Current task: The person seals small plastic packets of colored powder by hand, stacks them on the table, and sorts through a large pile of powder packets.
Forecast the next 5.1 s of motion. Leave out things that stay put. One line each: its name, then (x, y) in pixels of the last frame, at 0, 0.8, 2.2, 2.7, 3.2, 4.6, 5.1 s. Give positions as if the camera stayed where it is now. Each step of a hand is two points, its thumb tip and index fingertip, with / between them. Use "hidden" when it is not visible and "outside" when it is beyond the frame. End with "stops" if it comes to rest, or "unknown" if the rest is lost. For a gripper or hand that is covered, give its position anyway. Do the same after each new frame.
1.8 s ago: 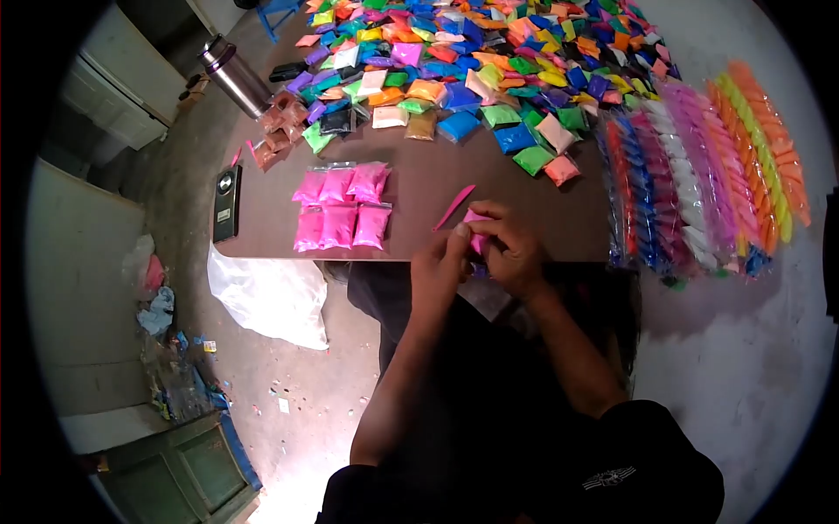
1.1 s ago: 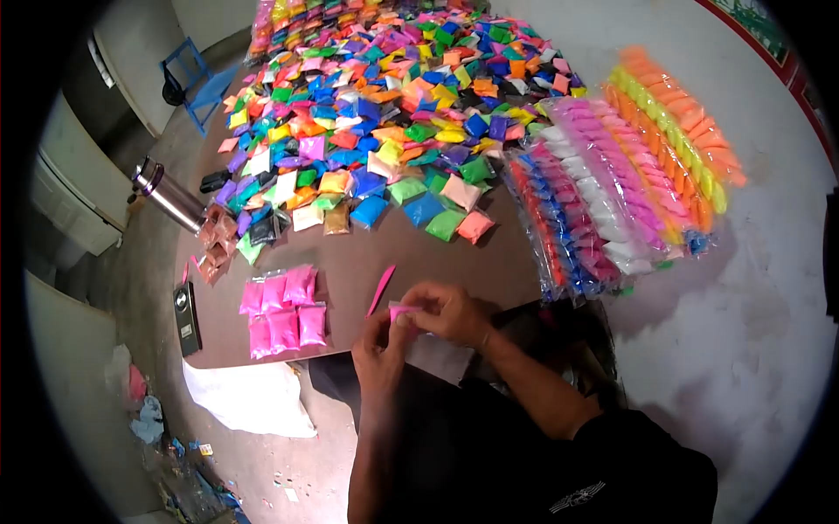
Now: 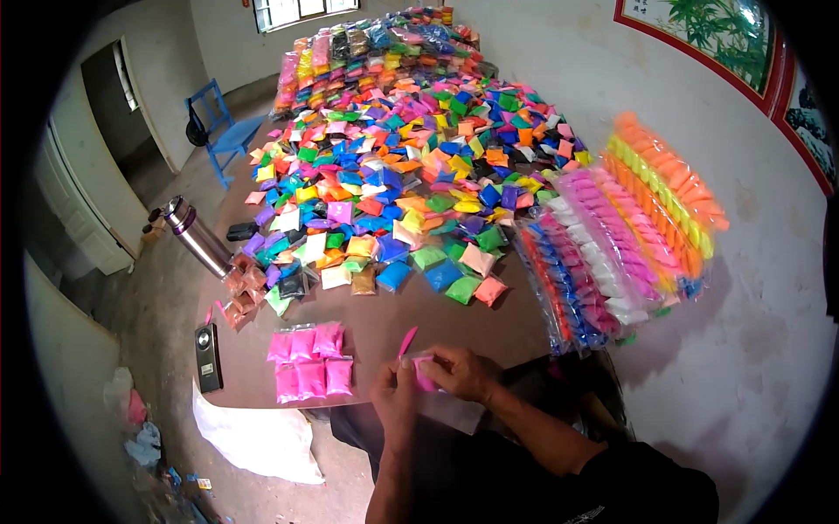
small pink powder packet: (425, 373) (419, 361) (424, 360) (423, 360) (425, 358) (388, 428) (355, 485)
left hand: (407, 363)/(413, 370) (413, 364)/(417, 369) (424, 369)/(418, 372) (429, 370)/(423, 361) (435, 370)/(425, 361) (386, 433)/(388, 427) (342, 490)/(348, 482)
right hand: (422, 365)/(421, 364) (425, 356)/(424, 352) (433, 355)/(426, 347) (430, 357)/(424, 349) (433, 354)/(428, 348) (398, 415)/(389, 406) (357, 476)/(354, 471)

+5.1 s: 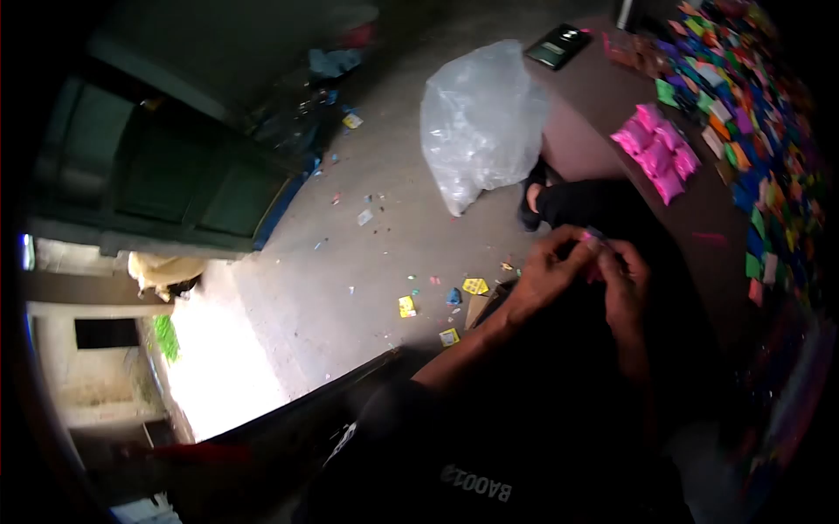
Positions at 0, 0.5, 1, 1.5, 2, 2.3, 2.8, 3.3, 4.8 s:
small pink powder packet: (591, 253) (571, 235) (540, 204) (511, 201) (524, 223) (527, 230) (527, 233) (538, 232) (580, 247)
left hand: (592, 242)/(594, 244) (566, 221)/(565, 221) (536, 201)/(533, 208) (510, 203)/(511, 216) (516, 217)/(520, 226) (522, 229)/(523, 228) (517, 226)/(518, 232) (528, 234)/(530, 234) (587, 257)/(582, 264)
right hand: (601, 251)/(597, 245) (580, 228)/(576, 225) (549, 192)/(542, 195) (518, 190)/(513, 192) (533, 216)/(522, 215) (537, 216)/(525, 221) (536, 220)/(522, 221) (552, 223)/(540, 219) (585, 245)/(573, 242)

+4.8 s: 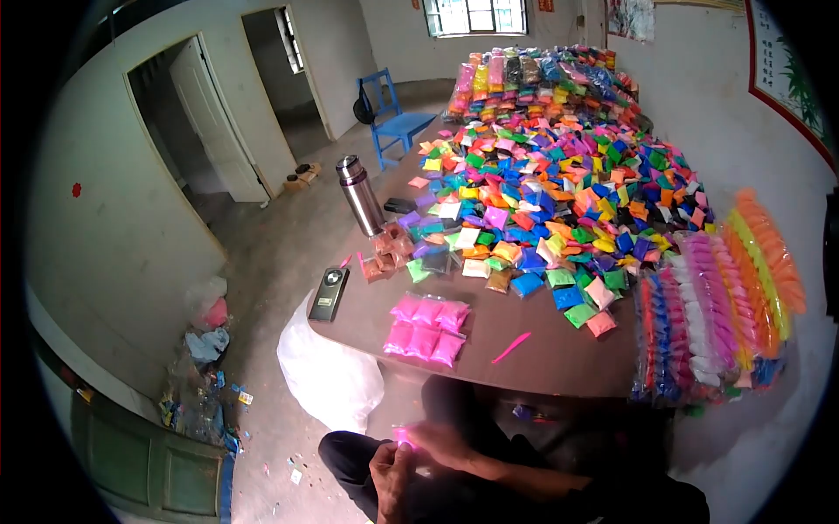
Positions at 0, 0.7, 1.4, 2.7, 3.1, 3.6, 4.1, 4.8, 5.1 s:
small pink powder packet: (405, 439) (390, 452) (375, 456) (310, 477) (304, 471) (351, 447) (375, 449) (383, 459) (390, 453)
left hand: (405, 446)/(411, 449) (385, 458)/(394, 458) (355, 461)/(366, 461) (293, 485)/(306, 485) (299, 475)/(310, 473) (354, 453)/(360, 450) (369, 449)/(378, 451) (375, 453)/(383, 460) (375, 444)/(386, 452)
right hand: (412, 434)/(406, 436) (390, 449)/(388, 451) (381, 450)/(381, 449) (310, 464)/(318, 467) (302, 461)/(306, 461) (351, 442)/(352, 448) (374, 437)/(371, 440) (384, 453)/(387, 455) (387, 448)/(388, 451)

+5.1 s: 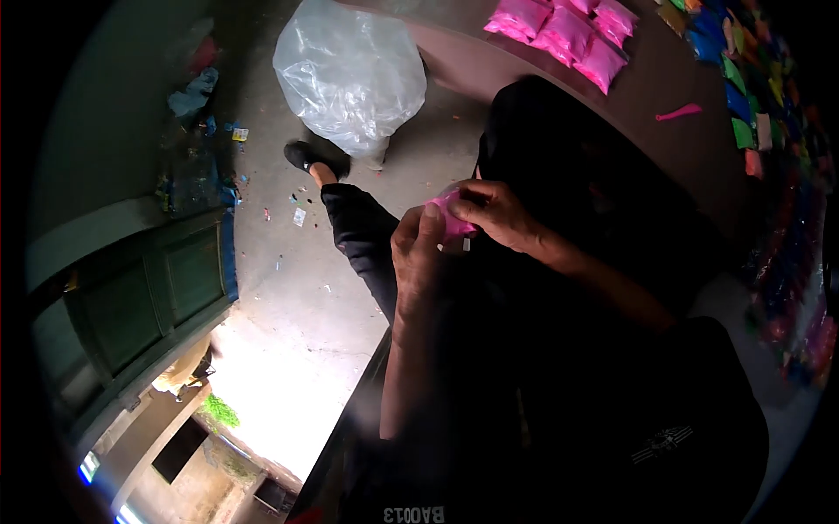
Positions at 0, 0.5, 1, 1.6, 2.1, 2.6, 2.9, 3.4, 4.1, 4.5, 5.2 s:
small pink powder packet: (452, 216) (440, 224) (442, 219) (440, 226) (445, 230) (448, 232) (440, 230) (441, 227) stops
left hand: (434, 203)/(447, 214) (430, 214)/(434, 217) (434, 218)/(439, 217) (430, 216)/(437, 222) (426, 218)/(432, 224) (428, 217)/(432, 220) (425, 217)/(432, 218) (429, 218)/(432, 218) (431, 222)/(435, 228) (430, 220)/(436, 226) (443, 223)/(444, 228)
right hand: (450, 207)/(446, 209) (441, 207)/(441, 216) (442, 202)/(445, 213) (442, 214)/(443, 222) (442, 219)/(441, 223) (443, 219)/(441, 214) (441, 225)/(442, 217) (443, 227)/(445, 224) (446, 227)/(447, 219) (448, 223)/(447, 219) (450, 214)/(448, 215)

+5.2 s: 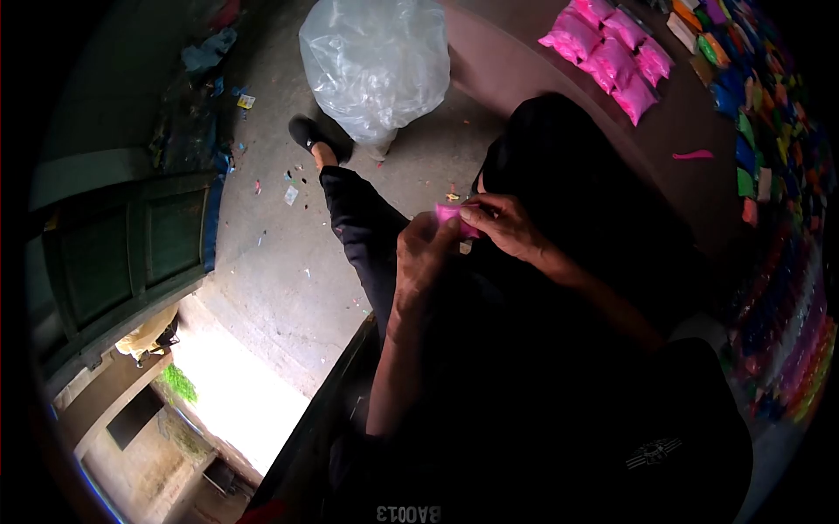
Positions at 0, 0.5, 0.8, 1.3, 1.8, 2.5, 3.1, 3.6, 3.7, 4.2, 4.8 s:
small pink powder packet: (456, 220) (458, 226) (464, 231) (494, 243) (525, 236) (730, 226) stops
thin pink plastic spatula: (692, 155) (692, 155) (692, 155) (692, 155) (692, 155) (692, 155) (699, 156) (707, 198) (700, 186) (707, 193) (710, 181)
left hand: (458, 220)/(454, 226) (455, 220)/(458, 226) (460, 224)/(463, 232) (494, 237)/(489, 247) (518, 224)/(517, 228) (660, 218)/(662, 203) (708, 162)/(705, 156) (716, 209)/(712, 203) (710, 191)/(706, 186) (717, 197)/(714, 190) (722, 186)/(717, 179)
right hand: (464, 212)/(459, 213) (466, 220)/(459, 219) (469, 227)/(465, 220) (501, 236)/(492, 229) (527, 228)/(518, 226) (730, 228)/(744, 220) (731, 226)/(739, 223) (724, 230)/(737, 228) (725, 229)/(738, 228) (721, 232)/(735, 230) (723, 232)/(733, 234)

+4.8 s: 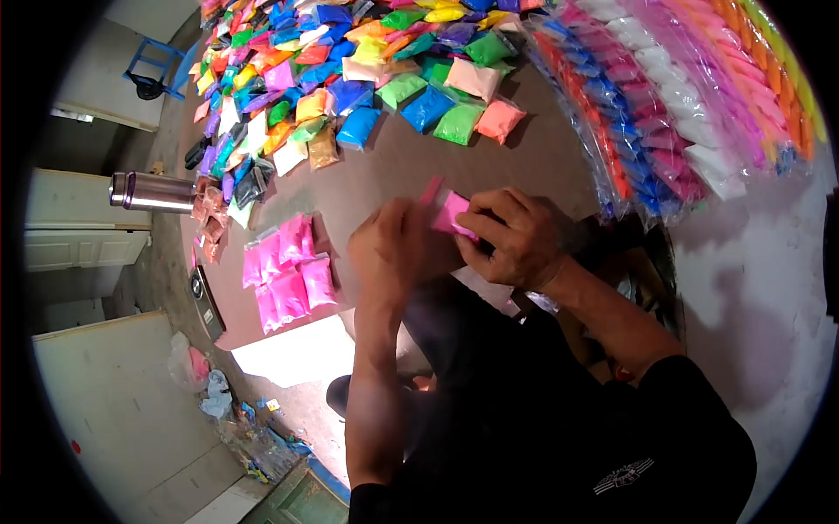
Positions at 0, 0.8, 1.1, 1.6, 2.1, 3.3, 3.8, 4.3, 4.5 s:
thin pink plastic spatula: (425, 202) (403, 232) (435, 231) (433, 202) (444, 224) (425, 193) (417, 189) (216, 307) (214, 308)
left hand: (417, 210)/(410, 210) (398, 252)/(394, 253) (424, 253)/(422, 248) (426, 209)/(420, 205) (436, 237)/(429, 236) (412, 205)/(408, 203) (406, 200)/(400, 202) (218, 328)/(225, 326) (214, 323)/(219, 322)
right hand: (466, 232)/(469, 222) (476, 202)/(477, 197) (477, 203)/(480, 195) (473, 212)/(475, 209) (476, 206)/(466, 197) (473, 209)/(474, 204) (476, 211)/(470, 205) (454, 256)/(439, 206) (448, 260)/(434, 202)

